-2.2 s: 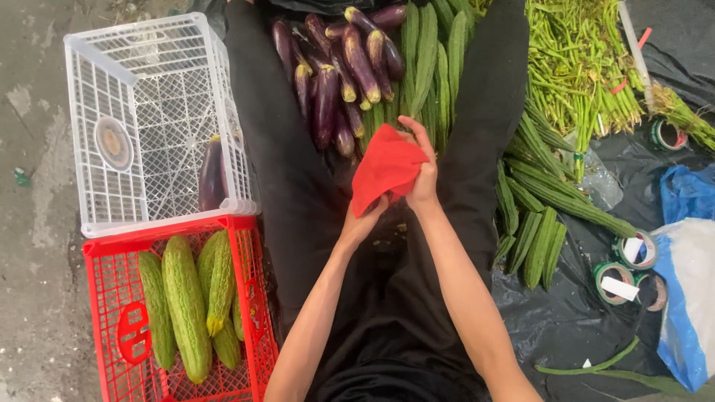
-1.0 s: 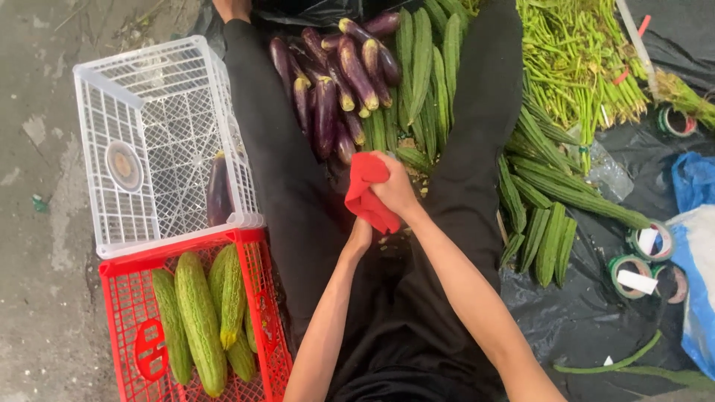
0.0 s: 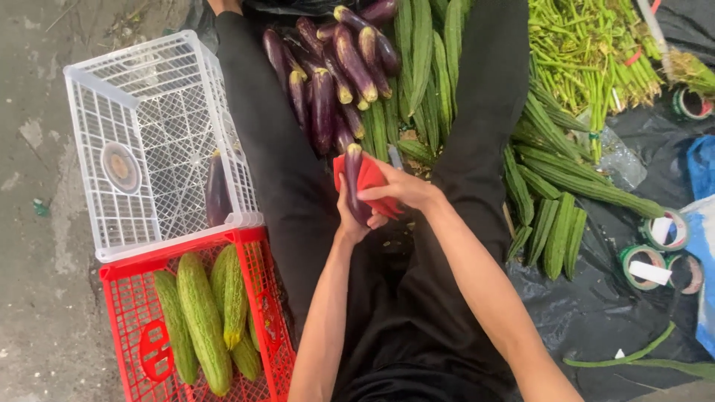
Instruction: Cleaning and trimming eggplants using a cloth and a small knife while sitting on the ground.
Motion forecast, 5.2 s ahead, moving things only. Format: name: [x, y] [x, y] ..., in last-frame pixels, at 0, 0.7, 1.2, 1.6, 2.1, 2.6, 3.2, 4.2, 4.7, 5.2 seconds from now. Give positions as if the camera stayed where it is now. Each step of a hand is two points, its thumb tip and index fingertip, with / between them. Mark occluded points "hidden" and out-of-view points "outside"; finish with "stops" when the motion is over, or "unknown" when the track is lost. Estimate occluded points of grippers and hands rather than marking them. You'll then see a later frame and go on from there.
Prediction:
red cloth: [372, 184] [380, 191] [380, 182] [378, 181] [375, 173] [366, 170] [363, 169] [374, 177] [386, 145] [380, 155]
purple eggplant: [356, 184] [376, 187] [378, 175] [378, 177] [380, 171] [376, 173] [374, 171] [390, 173] [380, 168] [372, 162]
left hand: [328, 175]/[374, 199] [360, 191]/[381, 222] [379, 197]/[385, 209] [376, 185]/[378, 208] [385, 184]/[392, 201] [385, 178]/[400, 199] [383, 174]/[392, 194] [402, 199]/[398, 211] [400, 189]/[374, 174] [377, 177]/[378, 157]
right hand: [359, 201]/[352, 165] [359, 175]/[362, 166] [364, 160]/[366, 154] [367, 157]/[373, 158] [362, 152]/[369, 162] [353, 155]/[363, 159] [348, 157]/[358, 158] [364, 186]/[373, 161] [364, 148]/[386, 125] [372, 146]/[376, 120]

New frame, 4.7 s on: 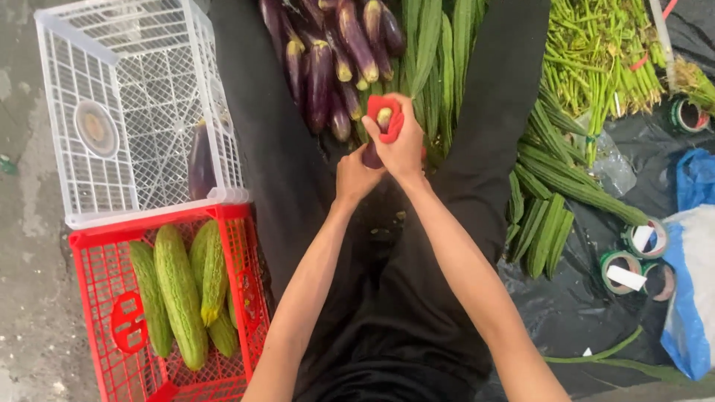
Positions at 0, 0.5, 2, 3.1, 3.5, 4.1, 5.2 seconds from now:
red cloth: [385, 118] [378, 129] [352, 148] [412, 111] [401, 108] [380, 133] [377, 128]
purple eggplant: [377, 143] [369, 136] [352, 149] [381, 137] [396, 142] [378, 162] [368, 158]
left hand: [395, 167]/[369, 149] [373, 153]/[375, 131] [324, 129]/[331, 116] [343, 127]/[355, 141] [383, 148]/[390, 159] [388, 203]/[366, 197] [389, 176]/[375, 183]
right hand: [361, 120]/[388, 97] [371, 119]/[378, 90] [343, 167]/[348, 131] [465, 95]/[429, 97] [419, 93]/[414, 105] [360, 134]/[365, 119] [389, 105]/[385, 93]

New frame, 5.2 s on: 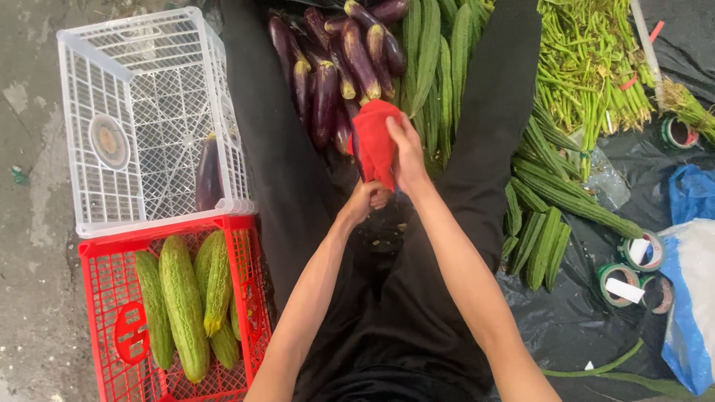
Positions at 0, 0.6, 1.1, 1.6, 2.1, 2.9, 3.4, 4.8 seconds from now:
red cloth: [377, 141] [378, 145] [383, 151] [395, 136] [393, 133] [366, 156] [360, 162] [368, 160]
purple eggplant: [369, 170] [367, 156] [378, 163] [377, 158] [381, 175] hidden hidden hidden
left hand: [388, 187]/[376, 194] [389, 192]/[375, 198] [397, 205]/[377, 209] [372, 180]/[373, 181] [380, 190]/[381, 186] [384, 181]/[377, 168] [389, 181]/[381, 165] [387, 181]/[370, 162]
right hand: [387, 119]/[384, 108] [340, 163]/[353, 128] [362, 174]/[356, 141] [360, 136]/[386, 127] [367, 137]/[380, 133] [355, 167]/[359, 139] [351, 173]/[354, 147] [352, 177]/[360, 147]

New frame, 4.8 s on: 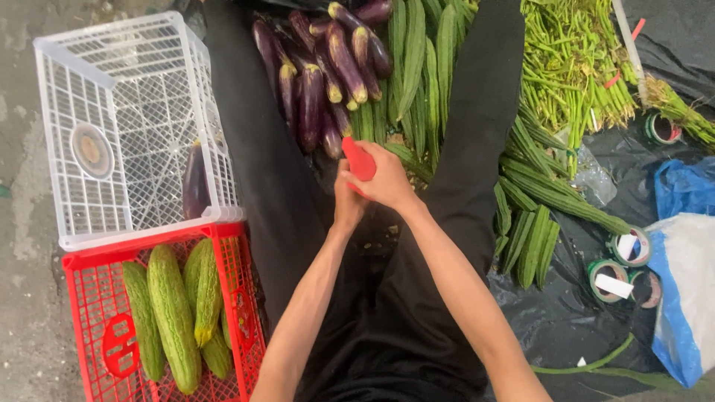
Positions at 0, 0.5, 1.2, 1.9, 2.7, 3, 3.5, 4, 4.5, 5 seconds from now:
red cloth: [359, 160] [372, 139] [376, 143] [373, 157] [380, 170] [387, 169] [386, 183] [390, 193] [402, 203] [400, 202]
purple eggplant: hidden [344, 166] [351, 171] [347, 160] [355, 175] [356, 179] [361, 170] [363, 177] [373, 180] [371, 178]
left hand: [379, 179]/[362, 161] [372, 178]/[352, 155] [366, 186]/[360, 160] [359, 166]/[349, 135] [340, 162]/[360, 142] [347, 161]/[359, 144] [346, 160]/[368, 145] [340, 161]/[375, 164] [361, 168]/[382, 174] [374, 173]/[382, 170]
right hand: [343, 178]/[351, 146] [345, 135]/[360, 122] [384, 120]/[370, 124] [362, 138]/[374, 127] [368, 158]/[371, 140] [375, 159]/[379, 141] [362, 174]/[368, 162] [368, 175]/[373, 169] [380, 187]/[376, 151] [379, 185]/[369, 153]

